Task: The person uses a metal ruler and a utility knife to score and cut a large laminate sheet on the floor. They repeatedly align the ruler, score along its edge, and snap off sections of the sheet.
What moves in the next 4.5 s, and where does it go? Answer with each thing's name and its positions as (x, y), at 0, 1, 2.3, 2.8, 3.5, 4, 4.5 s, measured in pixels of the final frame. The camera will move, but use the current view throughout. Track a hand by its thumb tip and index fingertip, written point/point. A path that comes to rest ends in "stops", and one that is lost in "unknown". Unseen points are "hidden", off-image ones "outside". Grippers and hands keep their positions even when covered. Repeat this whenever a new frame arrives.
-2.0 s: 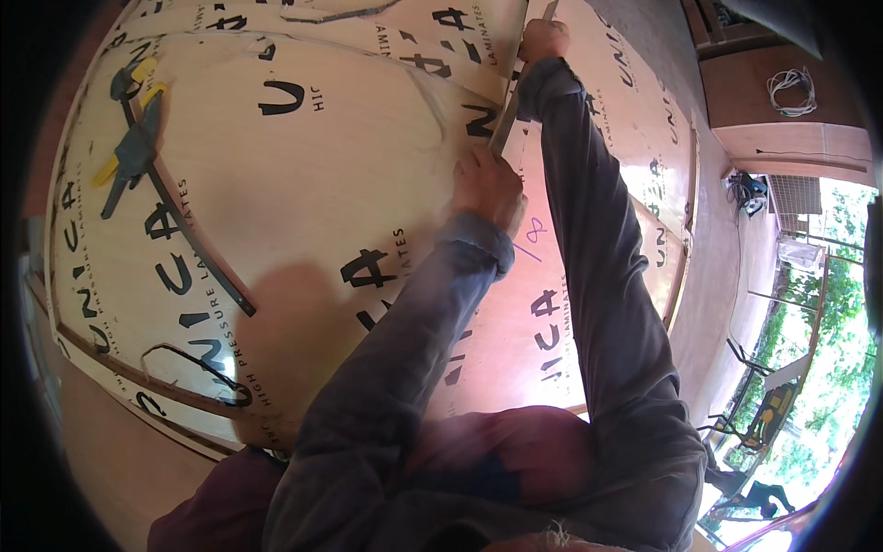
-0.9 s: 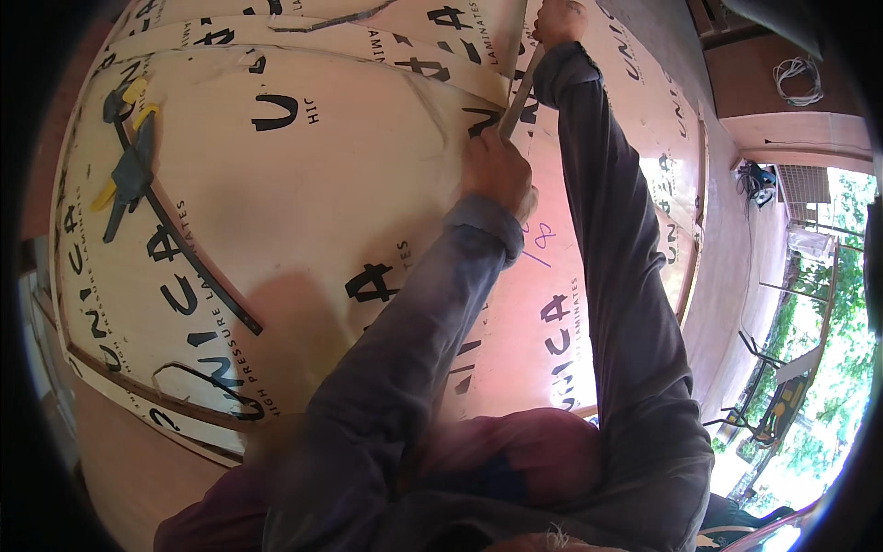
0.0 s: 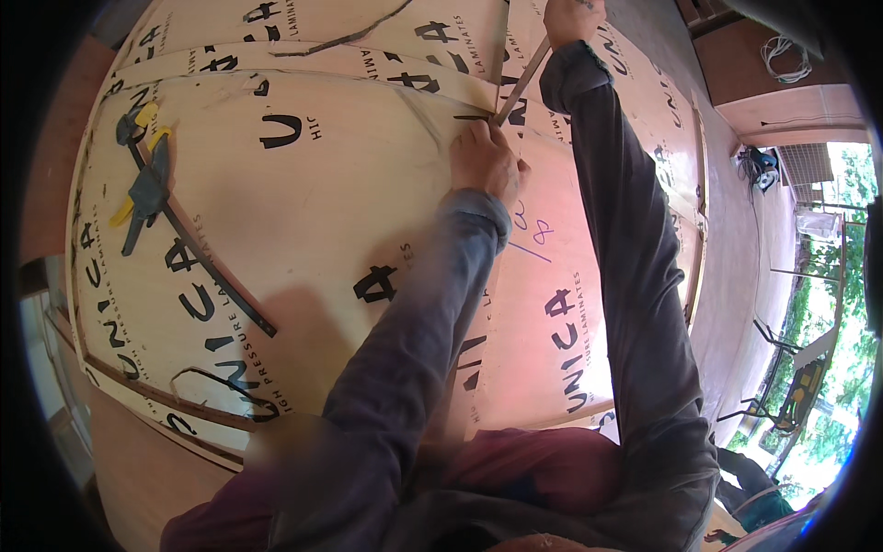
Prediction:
metal ruler: (535, 62) (699, 369) (663, 430) (650, 443) (592, 296) (540, 214) (526, 190)
left hand: (514, 154)/(488, 127) (501, 110)/(490, 121) (487, 283)/(479, 245) (494, 230)/(480, 196) (492, 314)/(468, 265) (491, 272)/(462, 243) (498, 273)/(466, 256)
right hand: outside (772, 363)/(780, 337) (716, 415)/(719, 384) (691, 419)/(685, 399) (657, 219)/(645, 201) (583, 114)/(563, 99) (550, 95)/(534, 88)

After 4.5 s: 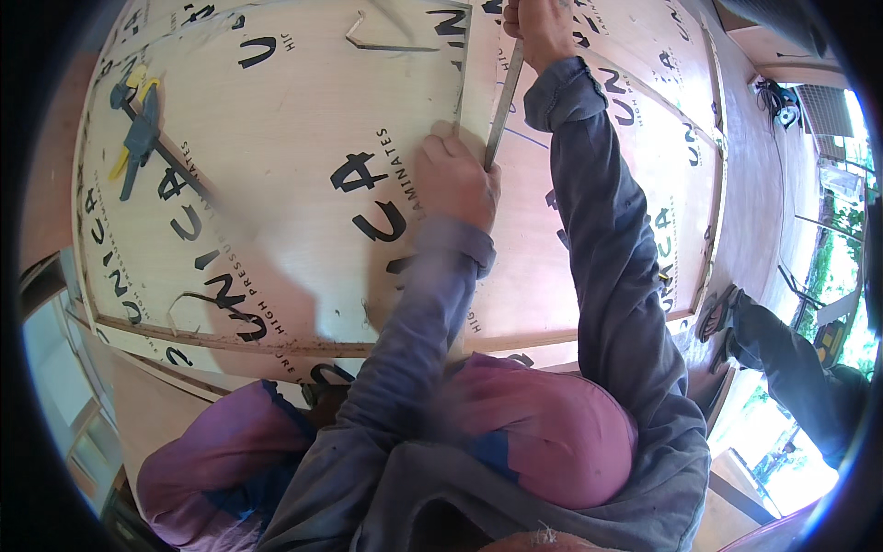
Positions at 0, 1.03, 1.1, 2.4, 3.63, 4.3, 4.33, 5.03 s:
metal ruler: (512, 79) (603, 105) (605, 104) (512, 67) (508, 73) (502, 54) (501, 52) (493, 54)
left hand: (490, 165)/(453, 147) (510, 184)/(452, 130) (511, 185)/(453, 130) (490, 153)/(456, 138) (491, 152)/(459, 139) (488, 129)/(447, 110) (491, 123)/(449, 103) (502, 122)/(466, 103)
right hand: outside (649, 12)/(608, 3) (656, 19)/outside outside (512, 16)/(520, 12) outside outside (501, 0)/outside

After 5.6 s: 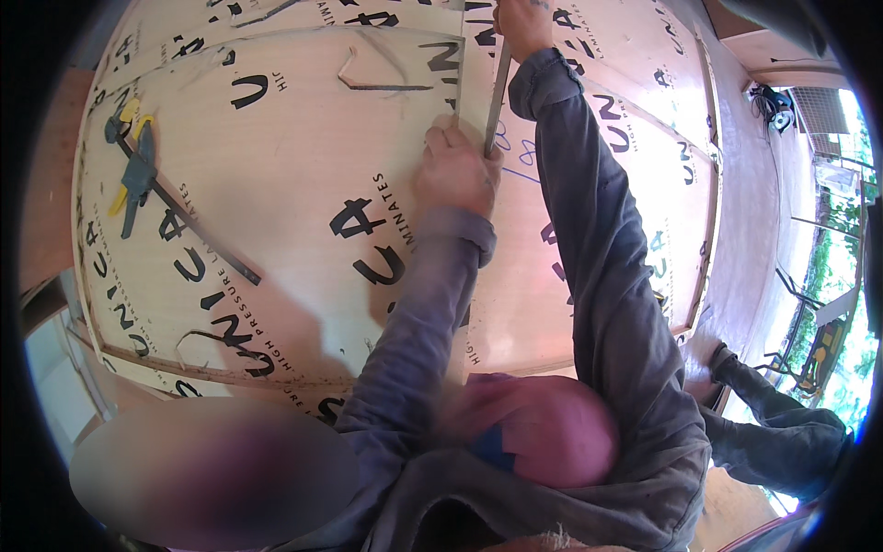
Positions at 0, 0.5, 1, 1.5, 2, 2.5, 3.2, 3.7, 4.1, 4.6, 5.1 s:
metal ruler: (502, 75) (497, 71) (507, 70) (498, 70) (490, 72) (506, 84) (495, 57) (480, 64) (503, 41) (493, 52) (509, 44)
left hand: (493, 149)/(453, 137) (490, 148)/(449, 139) (491, 146)/(447, 131) (492, 147)/(450, 133) (489, 148)/(450, 140) (493, 168)/(452, 141) (497, 128)/(448, 114) (479, 137)/(435, 125) (488, 112)/(443, 100) (489, 117)/(450, 107) (493, 112)/(455, 97)
right hand: (510, 8)/outside (475, 7)/(474, 3) outside outside outside outside outside outside outside outside outside

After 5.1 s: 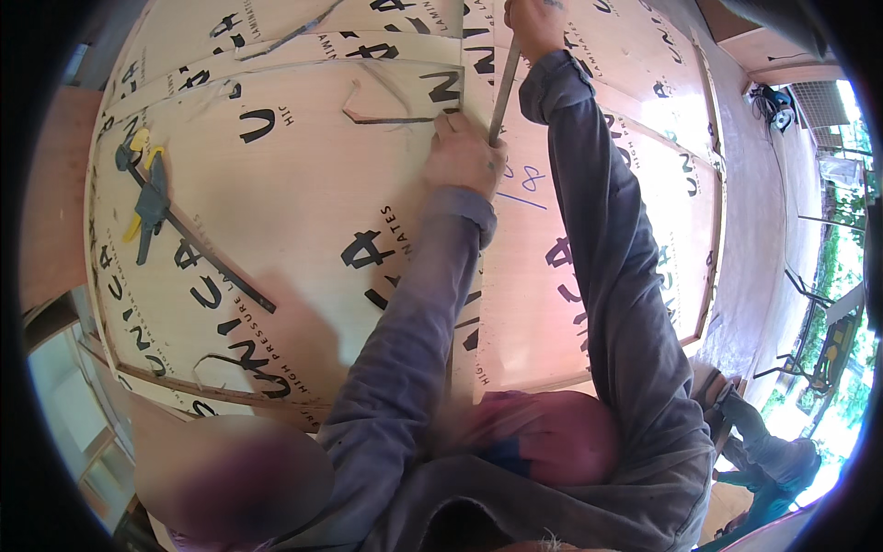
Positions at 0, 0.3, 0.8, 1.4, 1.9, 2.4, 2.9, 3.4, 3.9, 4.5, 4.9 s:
metal ruler: (509, 69) (509, 71) (524, 70) (635, 314) (624, 297) (622, 301) (622, 170) (501, 67) (539, 56) (579, 61) (533, 66)
left hand: (497, 140)/(458, 126) (502, 142)/(463, 129) (501, 134)/(455, 123) (458, 87)/(468, 102) (464, 110)/(463, 105) (470, 100)/(474, 99) (453, 118)/(449, 91) (489, 142)/(455, 97) (485, 146)/(452, 104) (502, 148)/(465, 103) (502, 149)/(466, 103)
right hand: outside outside outside (718, 267)/(711, 243) (688, 250)/(676, 226) (682, 251)/(669, 229) (691, 99)/(663, 84) outside outside outside outside

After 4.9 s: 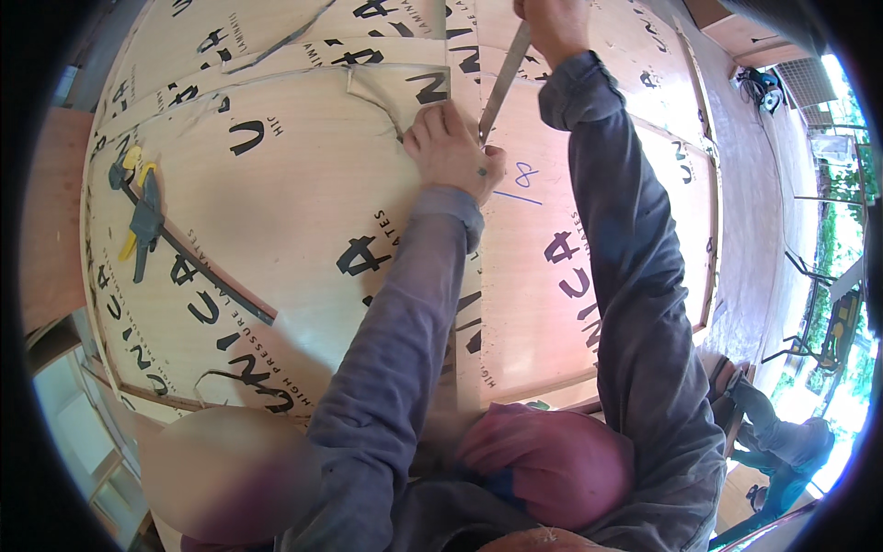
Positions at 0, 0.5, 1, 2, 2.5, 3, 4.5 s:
metal ruler: (513, 61) (493, 56) (496, 57) (485, 62) (489, 53) (491, 62) (480, 54)
left hand: (489, 146)/(449, 103) (486, 130)/(447, 103) (500, 133)/(458, 110) (485, 128)/(440, 107) stops

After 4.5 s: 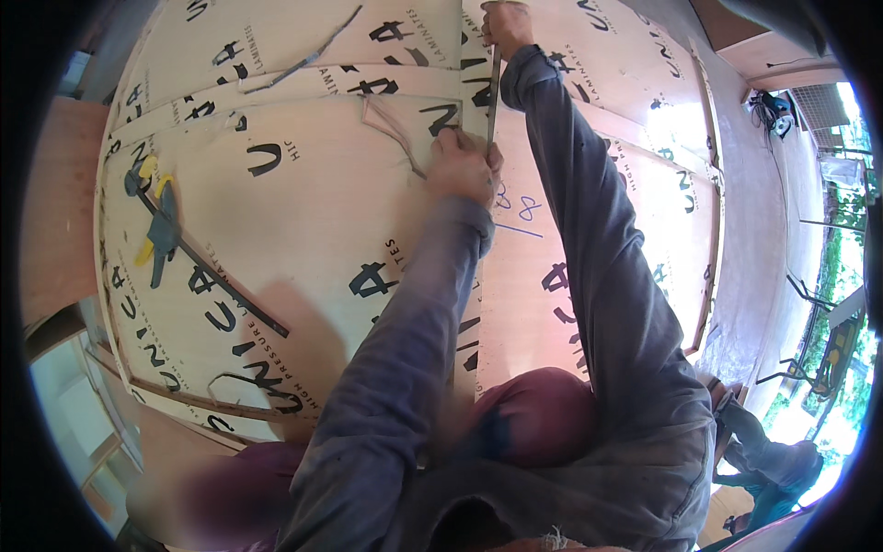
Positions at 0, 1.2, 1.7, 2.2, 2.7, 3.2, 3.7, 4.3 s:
metal ruler: (495, 77) (504, 73) (506, 71) (523, 56) (512, 57) (510, 55) (667, 355) (665, 395)
left hand: (498, 150)/(467, 142) (495, 132)/(459, 129) (499, 128)/(466, 127) (502, 120)/(472, 117) (496, 115)/(465, 114) (490, 113)/(455, 112) (482, 124)/(448, 89) (463, 129)/(466, 126)
right hand: (482, 0)/(480, 9) outside/(488, 6) (500, 2)/(489, 13) outside outside outside (729, 338)/(720, 332) (713, 396)/(707, 374)

